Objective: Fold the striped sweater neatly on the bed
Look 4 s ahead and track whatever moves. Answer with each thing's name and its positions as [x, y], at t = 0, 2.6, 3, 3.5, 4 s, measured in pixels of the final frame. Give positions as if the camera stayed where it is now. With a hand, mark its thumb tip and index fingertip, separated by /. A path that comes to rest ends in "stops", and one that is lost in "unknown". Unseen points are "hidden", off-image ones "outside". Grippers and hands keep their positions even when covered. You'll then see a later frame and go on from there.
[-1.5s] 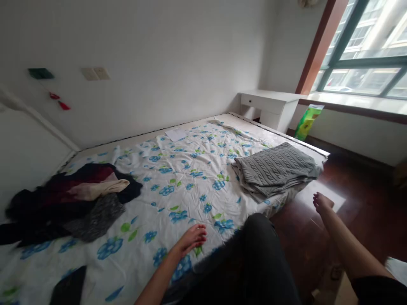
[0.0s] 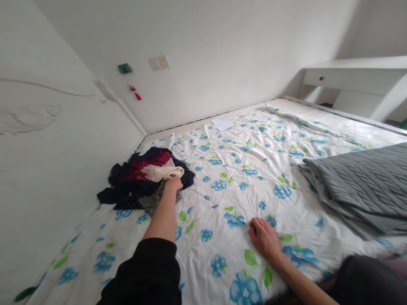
striped cream, burgundy and navy sweater: [155, 169] outside outside hidden outside
left hand: [183, 184]/[182, 178] [235, 245]/[228, 244] [229, 237]/[224, 235] [149, 260]/[156, 252] [179, 270]/[179, 256]
right hand: [255, 228]/[252, 229] [288, 269]/[275, 260] [321, 231]/[312, 222] [319, 197]/[316, 197] [331, 215]/[326, 212]

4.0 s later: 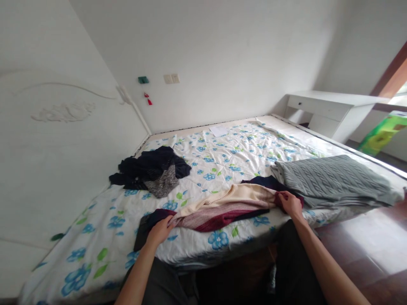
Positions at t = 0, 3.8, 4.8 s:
striped cream, burgundy and navy sweater: [223, 208] [215, 205] [216, 209]
left hand: [174, 225]/[174, 219] [182, 227]/[173, 231] [116, 248]/[103, 255]
right hand: [279, 195]/[278, 195] [274, 188]/[274, 189] [257, 219]/[262, 220]

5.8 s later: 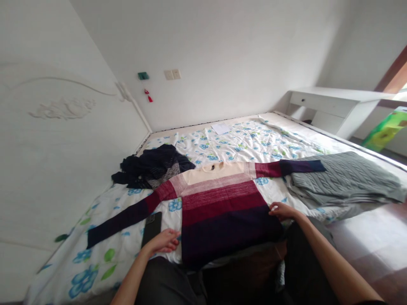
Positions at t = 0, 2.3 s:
left hand: [180, 231]/[174, 235] [194, 203]/[192, 203]
right hand: [266, 215]/[270, 210] [248, 192]/[244, 188]

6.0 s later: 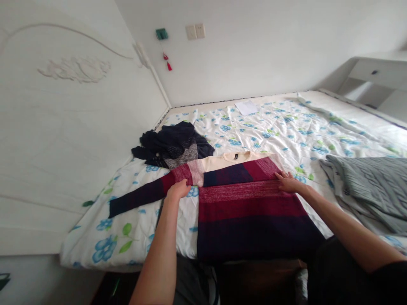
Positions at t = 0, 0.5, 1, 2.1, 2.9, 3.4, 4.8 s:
left hand: [191, 186]/[188, 181] [160, 199]/[159, 199] [165, 156]/[157, 137] [206, 188]/[208, 181] [209, 188]/[210, 183] [207, 193]/[206, 188] [203, 182]/[203, 182]
right hand: [278, 187]/[273, 173] [269, 189]/[261, 183] [270, 180]/[263, 175] [273, 162]/[273, 157] [277, 167]/[278, 167] [281, 172]/[280, 171] [280, 165]/[278, 161]

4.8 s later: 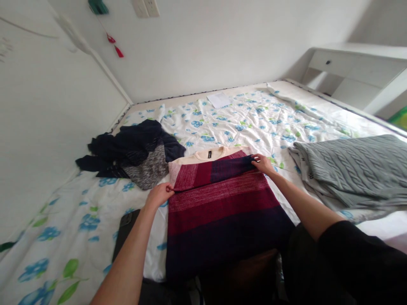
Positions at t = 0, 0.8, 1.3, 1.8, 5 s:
striped cream, burgundy and navy sweater: [220, 203] [220, 204] [220, 204] [221, 203] [227, 218]
left hand: [172, 192]/[172, 192] [174, 189]/[170, 189] [180, 184]/[175, 186] unknown
right hand: [253, 160]/[251, 156] [258, 164]/[256, 163] [254, 164]/[259, 166] [251, 158]/[254, 161] [278, 215]/[289, 213]

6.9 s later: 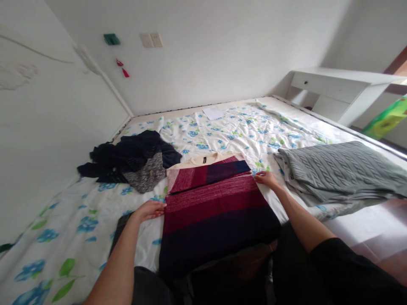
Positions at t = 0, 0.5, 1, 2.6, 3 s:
striped cream, burgundy and navy sweater: [213, 205] [215, 203] [213, 204] [217, 215] [219, 216]
left hand: [170, 207]/[164, 207] [172, 190]/[168, 192] [177, 181]/[175, 182] [172, 232]/[164, 229] [166, 237]/[159, 233]
right hand: [251, 175]/[256, 176] [250, 169]/[251, 172] [238, 162]/[240, 163] [259, 194]/[262, 194] [265, 198]/[268, 196]

